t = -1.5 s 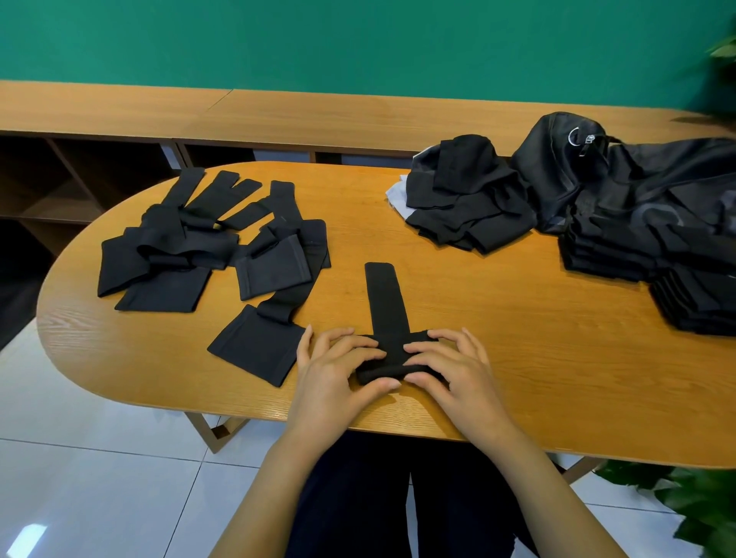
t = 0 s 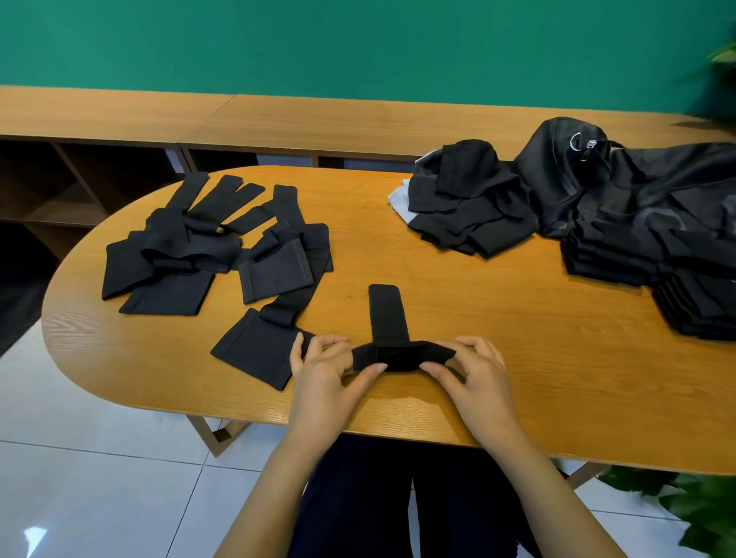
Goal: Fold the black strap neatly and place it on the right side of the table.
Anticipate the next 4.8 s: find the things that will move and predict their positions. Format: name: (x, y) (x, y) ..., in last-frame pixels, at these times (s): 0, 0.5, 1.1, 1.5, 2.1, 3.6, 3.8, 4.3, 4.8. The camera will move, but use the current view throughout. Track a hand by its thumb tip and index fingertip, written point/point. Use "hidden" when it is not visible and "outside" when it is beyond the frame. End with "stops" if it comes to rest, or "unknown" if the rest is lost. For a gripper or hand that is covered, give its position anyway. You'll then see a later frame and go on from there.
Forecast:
black strap: (398, 352) (398, 346) (397, 349) (397, 349) (398, 361) (399, 347) (399, 347) (423, 332) (569, 327)
left hand: (382, 361)/(372, 358) (372, 358)/(349, 312) (400, 383)/(388, 336) (390, 367)/(387, 350) (402, 383)/(390, 351) (387, 364)/(368, 328) (397, 379)/(380, 336) (426, 353)/(406, 335) (494, 345)/(474, 322)
right hand: (425, 363)/(424, 342) (421, 358)/(445, 308) (426, 354)/(413, 320) (400, 384)/(402, 338) (414, 369)/(408, 363) (432, 349)/(443, 315) (435, 346)/(438, 320) (434, 375)/(426, 370) (560, 364)/(558, 327)

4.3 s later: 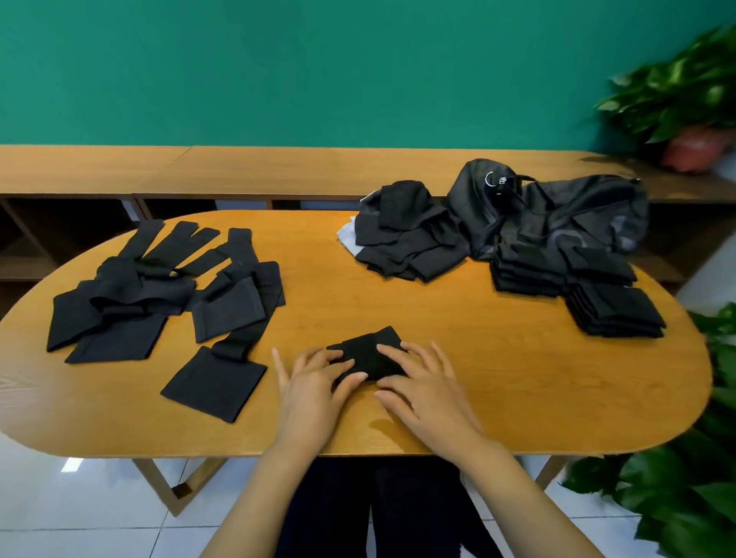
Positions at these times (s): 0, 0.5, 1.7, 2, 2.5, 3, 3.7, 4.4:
black strap: (368, 352) (495, 337) (541, 313) stops
black strap: (219, 377) (219, 377) (219, 377) (220, 366) (299, 356) (321, 356) (376, 366) (366, 356)
left hand: (367, 370)/(354, 357) (427, 357)/(416, 340) (352, 340)/(352, 326) (251, 349)/(244, 333) (258, 319)/(254, 302) (272, 310)/(260, 285) (266, 314)/(247, 299) (287, 333)/(283, 314)
right hand: (375, 389)/(373, 387) (487, 369)/(487, 337) (411, 349)/(414, 316) (287, 389)/(276, 353) (322, 357)/(323, 357) (290, 345)/(286, 314) (329, 335)/(347, 302) (370, 356)/(374, 317)

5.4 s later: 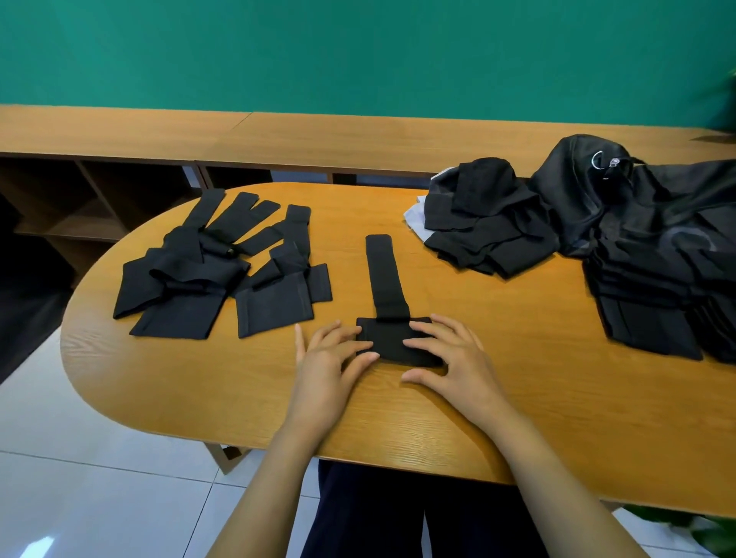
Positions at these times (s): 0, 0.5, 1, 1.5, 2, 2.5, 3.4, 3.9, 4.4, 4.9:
left hand: (373, 351)/(373, 335) (391, 367)/(381, 340) (371, 349)/(370, 347) (358, 343)/(334, 303) (381, 361)/(372, 334) (380, 357)/(379, 341) (391, 352)/(383, 333) (391, 350)/(380, 332) (390, 352)/(382, 332) (384, 339)/(375, 333)
right hand: (401, 370)/(400, 336) (413, 352)/(405, 350) (408, 361)/(411, 339) (417, 351)/(429, 357) (407, 356)/(400, 336) (401, 369)/(398, 337) (401, 342)/(399, 341) (401, 346)/(397, 338) (401, 345)/(398, 328) (404, 337)/(408, 324)

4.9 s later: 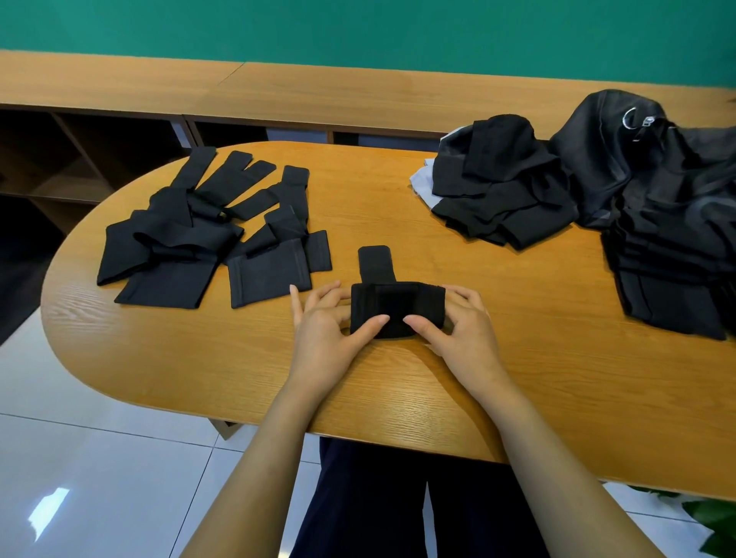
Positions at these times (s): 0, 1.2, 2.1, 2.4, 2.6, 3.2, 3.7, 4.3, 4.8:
black strap: (396, 305) (389, 303) (387, 315) (390, 317) (392, 317) (390, 302) (393, 315) (400, 309) (500, 275)
left hand: (387, 312)/(377, 305) (393, 324)/(383, 297) (388, 321)/(383, 309) (388, 327)/(382, 315) (388, 329)/(384, 315) (371, 304)/(365, 300) (369, 310)/(351, 271) (374, 306)/(376, 296) (433, 314)/(420, 278)
right hand: (409, 310)/(413, 296) (404, 318)/(394, 293) (403, 325)/(399, 307) (401, 329)/(401, 304) (404, 327)/(398, 309) (415, 313)/(418, 278) (419, 304)/(449, 255) (400, 360)/(400, 344) (479, 335)/(498, 305)

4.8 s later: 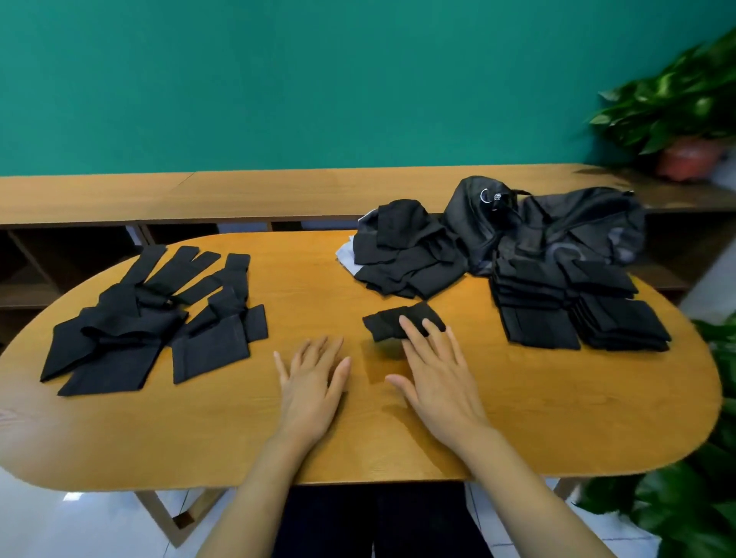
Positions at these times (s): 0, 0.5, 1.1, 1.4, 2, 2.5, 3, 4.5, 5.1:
black strap: (403, 321) (545, 319) (548, 320) stops
black strap: (210, 345) (210, 345) (210, 345) (210, 345) (210, 345) (264, 341) (261, 350) (367, 363) (334, 356)
left hand: (345, 359)/(341, 332) (378, 361)/(368, 339) (370, 360)/(368, 348) (371, 358)/(368, 346) (276, 357)/(273, 343) (269, 360)/(276, 344) (228, 333)/(218, 317) (246, 352)/(240, 345) (276, 368)/(274, 348)
right hand: (385, 371)/(406, 346) (533, 350)/(546, 330) (508, 352)/(511, 331) (512, 350)/(515, 325) (343, 364)/(345, 337) (297, 358)/(284, 332) (264, 342)/(282, 322) (348, 365)/(348, 340) (329, 357)/(331, 330)

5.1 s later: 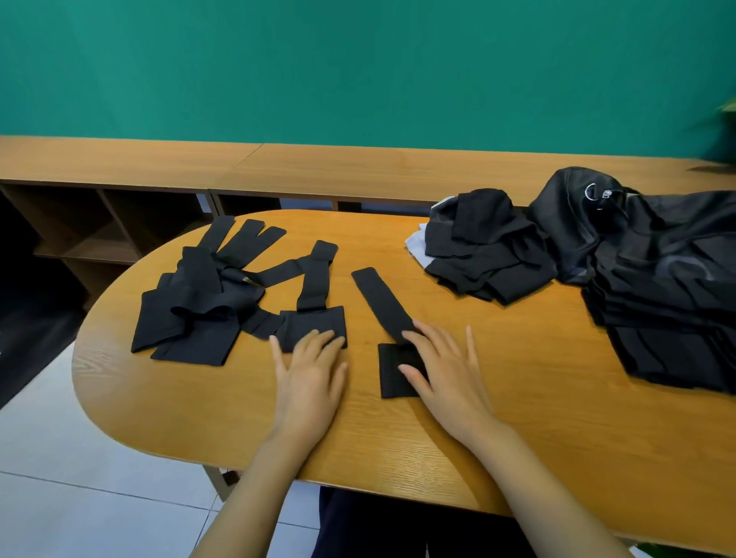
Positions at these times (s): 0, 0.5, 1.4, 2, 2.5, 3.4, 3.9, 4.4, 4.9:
left hand: (342, 362)/(340, 339) (397, 351)/(398, 323) (384, 365)/(378, 364) (390, 375)/(383, 365) (377, 361)/(373, 355) (373, 363)/(368, 337) (397, 384)/(392, 355) (389, 370)/(389, 363) (400, 383)/(388, 355)
right hand: (402, 360)/(403, 328) (423, 377)/(422, 376) (397, 385)/(400, 356) (416, 362)/(412, 363) (418, 365)/(423, 335) (424, 363)/(435, 324) (420, 361)/(410, 350) (400, 384)/(398, 359) (409, 370)/(400, 370)

